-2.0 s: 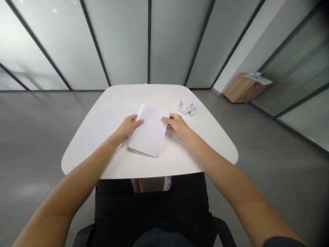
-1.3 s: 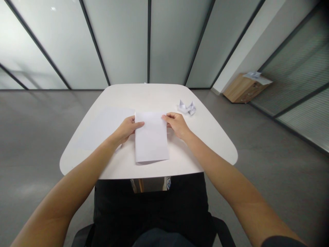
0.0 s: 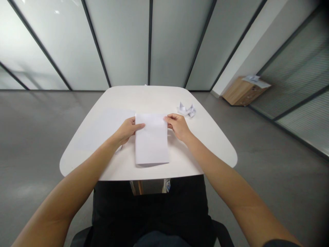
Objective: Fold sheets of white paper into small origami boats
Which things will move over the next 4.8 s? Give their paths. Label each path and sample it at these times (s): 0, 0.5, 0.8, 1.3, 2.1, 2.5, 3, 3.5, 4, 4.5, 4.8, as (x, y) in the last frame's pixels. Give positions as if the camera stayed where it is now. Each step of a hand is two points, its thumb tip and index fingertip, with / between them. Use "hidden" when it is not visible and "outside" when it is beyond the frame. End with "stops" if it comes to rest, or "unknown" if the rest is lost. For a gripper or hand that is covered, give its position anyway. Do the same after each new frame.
folded white paper sheet: (152, 139) (152, 138) (152, 139) (152, 139) (153, 138) (161, 139) stops
left hand: (147, 126)/(146, 122) (147, 126)/(146, 121) (147, 126)/(146, 121) (146, 126)/(146, 121) (147, 126)/(144, 118) (145, 128)/(147, 127) (148, 131)/(150, 131) (148, 134)/(153, 130) (150, 142)/(155, 132) (150, 139)/(153, 126) (145, 123)/(139, 112)
right hand: (163, 118)/(165, 120) (163, 118)/(165, 120) (163, 118)/(165, 120) (163, 118)/(165, 120) (162, 119)/(165, 121) (166, 122)/(166, 122) (166, 124)/(165, 123) (165, 124)/(166, 124) (166, 125)/(168, 121) (166, 123)/(167, 123) (164, 120)/(166, 119)

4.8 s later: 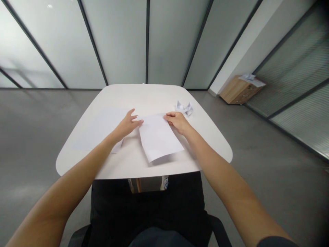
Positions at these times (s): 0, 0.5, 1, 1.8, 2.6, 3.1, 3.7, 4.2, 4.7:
folded white paper sheet: (159, 137) (153, 137) (153, 137) (153, 137) (156, 139) (158, 142) (160, 145) (157, 144) (156, 145)
left hand: (143, 121)/(137, 110) (144, 128)/(144, 124) (144, 128)/(144, 124) (144, 128)/(144, 124) (145, 128)/(148, 121) (153, 143)/(156, 137) (158, 151)/(158, 137) (155, 151)/(157, 137) (154, 151)/(156, 137)
right hand: (162, 118)/(164, 118) (161, 117)/(163, 117) (161, 117)/(163, 118) (161, 118)/(163, 117) (161, 122)/(162, 122) (161, 125)/(160, 124) (169, 134)/(168, 123) (176, 169)/(176, 154) (147, 191)/(143, 171)

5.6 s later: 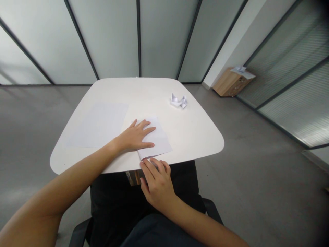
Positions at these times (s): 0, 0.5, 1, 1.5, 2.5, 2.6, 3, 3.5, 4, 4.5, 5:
right hand: (143, 178)/(140, 163) (143, 178)/(140, 163) (143, 178)/(140, 163) (144, 177)/(140, 163) (159, 127)/(155, 122) (157, 125)/(154, 121) (158, 127)/(156, 122) (158, 128)/(156, 121) stops

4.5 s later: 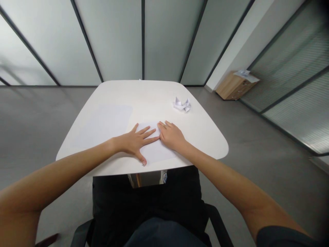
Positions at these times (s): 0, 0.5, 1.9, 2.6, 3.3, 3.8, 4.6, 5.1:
folded white paper sheet: (157, 143) (156, 142) (154, 142) (154, 136) (152, 132) (147, 129) (145, 134) (148, 135)
right hand: (162, 132)/(159, 124) (162, 132)/(159, 124) (162, 132)/(159, 124) (162, 123)/(158, 113) (161, 118)/(160, 116) (162, 120)/(161, 117) (150, 126)/(146, 125) (151, 126)/(147, 125)

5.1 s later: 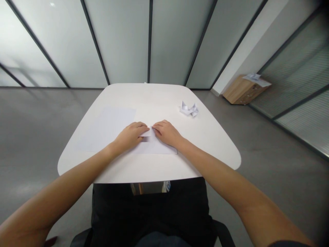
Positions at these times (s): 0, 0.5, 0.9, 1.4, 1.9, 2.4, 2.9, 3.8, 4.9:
left hand: (141, 136)/(150, 131) (147, 145)/(153, 135) (146, 145)/(153, 137) (146, 145)/(153, 137) (147, 144)/(152, 136) (148, 144)/(151, 135) (148, 145)/(152, 135) (148, 145)/(153, 134) (147, 140)/(153, 131)
right hand: (155, 131)/(151, 130) (157, 131)/(152, 129) (158, 130)/(152, 128) (160, 129)/(150, 127) (169, 127)/(169, 127) (165, 129)/(168, 126) (166, 128)/(166, 117) (161, 140)/(155, 139) (162, 141)/(154, 138)

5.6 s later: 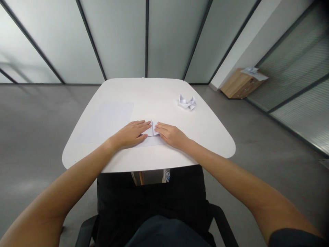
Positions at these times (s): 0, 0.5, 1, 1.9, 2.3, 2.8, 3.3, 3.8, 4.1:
left hand: (147, 136)/(152, 126) (147, 136)/(152, 125) (147, 136)/(153, 127) (149, 138)/(154, 127) (149, 137)/(153, 126) (150, 138)/(153, 132) (147, 136)/(155, 133) stops
right hand: (160, 133)/(154, 131) (161, 133)/(154, 131) (161, 135)/(153, 133) (162, 136)/(153, 135) (161, 136)/(153, 135) (161, 136)/(154, 136) (161, 137)/(155, 136) (153, 132)/(149, 128) (153, 132)/(149, 127)

